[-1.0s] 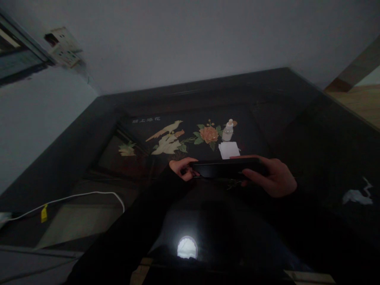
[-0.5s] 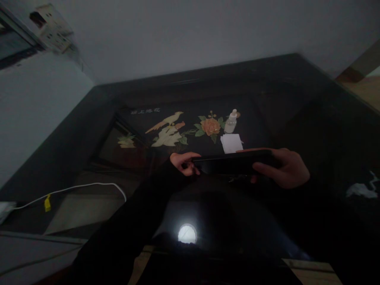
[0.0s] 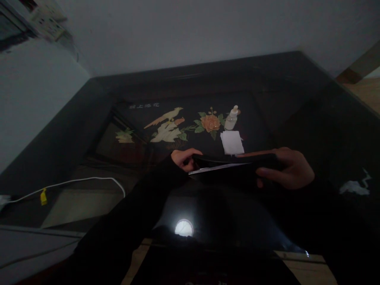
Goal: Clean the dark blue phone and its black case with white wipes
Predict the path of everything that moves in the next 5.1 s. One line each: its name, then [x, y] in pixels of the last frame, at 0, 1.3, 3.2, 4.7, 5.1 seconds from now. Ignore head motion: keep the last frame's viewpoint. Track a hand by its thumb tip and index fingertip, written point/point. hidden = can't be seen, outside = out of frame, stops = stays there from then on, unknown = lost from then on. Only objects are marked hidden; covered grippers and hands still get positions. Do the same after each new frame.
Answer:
dark blue phone: [234, 172] [220, 152] hidden hidden [184, 140]
black phone case: [235, 161] [221, 140] [224, 157] [209, 139] [210, 140]
left hand: [195, 164]/[203, 159] [198, 165]/[196, 138] unknown
right hand: [253, 166]/[240, 158] [246, 142]/[241, 144] [235, 155]/[227, 144] [215, 158]/[218, 158] [216, 159]/[219, 158]

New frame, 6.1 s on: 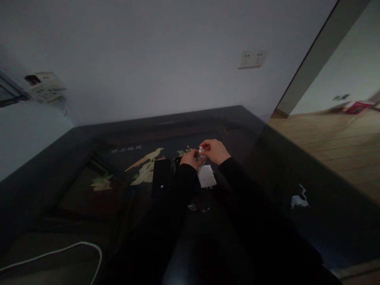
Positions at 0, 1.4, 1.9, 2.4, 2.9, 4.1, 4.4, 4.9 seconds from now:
white bottle cap: [201, 148] [201, 148] [201, 148] [201, 149] [204, 139] [207, 164] [209, 143] [201, 150]
right hand: [200, 152]/[201, 148] [198, 150]/[201, 146] [201, 148]/[196, 145] [201, 147]/[199, 147] [205, 137]/[203, 136] [210, 162]/[207, 161] [212, 143]/[210, 140] [202, 149]/[198, 145]

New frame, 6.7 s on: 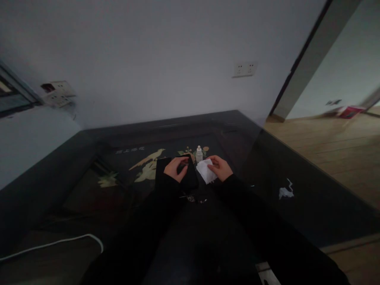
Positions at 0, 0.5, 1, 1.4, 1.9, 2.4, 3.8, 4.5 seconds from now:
white folded wipe: [206, 171] [206, 175] [203, 181] [204, 185] [203, 188] stops
left hand: [186, 167]/[188, 159] [183, 173]/[176, 171] [180, 171]/[176, 172] [180, 172]/[176, 172] [185, 172]/[184, 166] [197, 186]/[198, 182] [202, 190]/[202, 187] [203, 192]/[202, 188]
right hand: [206, 165]/[205, 161] [206, 173]/[203, 162] [202, 174]/[200, 168] [207, 184]/[198, 171] [206, 185]/[200, 180] [200, 186]/[200, 185] [204, 194]/[201, 187] [209, 190]/[205, 187]

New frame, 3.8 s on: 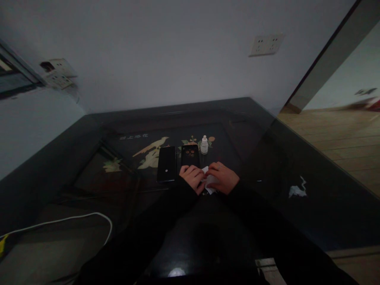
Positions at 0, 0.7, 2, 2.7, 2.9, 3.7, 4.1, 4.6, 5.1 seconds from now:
white folded wipe: [209, 181] [209, 181] [212, 181] [209, 174] [209, 175] [211, 174] [211, 175] [210, 175] [217, 181]
torn strip of white wipe: hidden hidden [221, 176] [224, 179] [225, 180] [249, 182] [229, 185] [260, 185] [293, 185]
left hand: [205, 181]/[205, 178] [206, 184]/[206, 179] [214, 188]/[211, 177] [220, 196]/[224, 183] [222, 196]/[225, 183] [223, 197]/[227, 185] [225, 197]/[228, 185] [225, 197]/[228, 183] [210, 174]/[210, 162]
right hand: [207, 185]/[205, 178] [213, 182]/[209, 178] [222, 173]/[221, 174] [225, 179]/[224, 181] [227, 179]/[226, 181] [250, 184]/[244, 178] [231, 183]/[227, 186] [283, 186]/[279, 180] [297, 186]/[295, 178]

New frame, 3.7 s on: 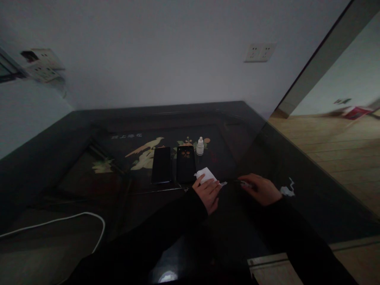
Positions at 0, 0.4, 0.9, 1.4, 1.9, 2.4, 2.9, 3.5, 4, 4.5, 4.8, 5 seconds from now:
black phone case: [186, 164] [186, 164] [186, 164] [186, 164] [186, 164] [186, 164] [186, 164] [186, 164] [186, 164] [186, 164] [190, 162] [190, 156]
white folded wipe: [207, 176] [207, 176] [206, 176] [212, 183] [211, 183] [211, 180] [209, 177] [208, 176] [210, 170] [206, 161] [209, 159] [213, 155]
torn strip of white wipe: [243, 184] [225, 186] [253, 186] [284, 186] stops
tiny white wipe scrap: hidden hidden hidden hidden hidden hidden hidden [247, 178] [265, 176] stops
left hand: [219, 198]/[223, 186] [220, 198]/[223, 186] [220, 198]/[224, 184] [206, 176]/[206, 164] [204, 175]/[206, 169] [205, 170]/[207, 169] [205, 173]/[207, 164] [200, 170]/[205, 158] [203, 163]/[203, 152] [181, 160]/[176, 157] [179, 156]/[176, 157] [178, 151]/[177, 150]
right hand: [244, 185]/[238, 179] [226, 184]/[222, 187] [274, 187]/[270, 182] [287, 187]/[285, 180] [271, 178]/[268, 175] [211, 180]/[213, 176] [207, 186]/[207, 184] [251, 178]/[250, 180] [209, 167]/[209, 163] [207, 160]/[209, 160] [210, 159]/[212, 157] [215, 155]/[217, 154]

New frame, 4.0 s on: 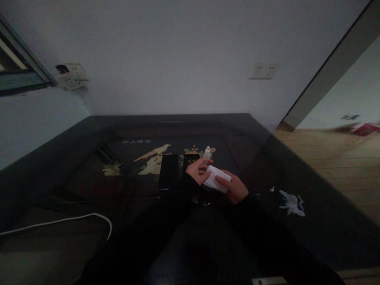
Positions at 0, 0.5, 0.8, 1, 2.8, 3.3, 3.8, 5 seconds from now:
black phone case: [189, 163] [189, 163] [201, 170] [203, 164] [194, 175] hidden hidden [196, 168]
white folded wipe: [217, 179] [213, 170] [216, 168] [220, 165] [203, 163] [203, 162] [194, 177] [197, 186]
left hand: [209, 171]/[210, 161] [187, 168]/[182, 165] [186, 164]/[183, 164] [185, 158]/[184, 158] [191, 171]/[205, 169] unknown
right hand: [216, 176]/[216, 172] [214, 169]/[215, 170] [217, 168]/[219, 166] [222, 165]/[223, 163] [206, 173]/[196, 163] [207, 171]/[197, 162] [201, 184]/[190, 175] [203, 199]/[193, 192]

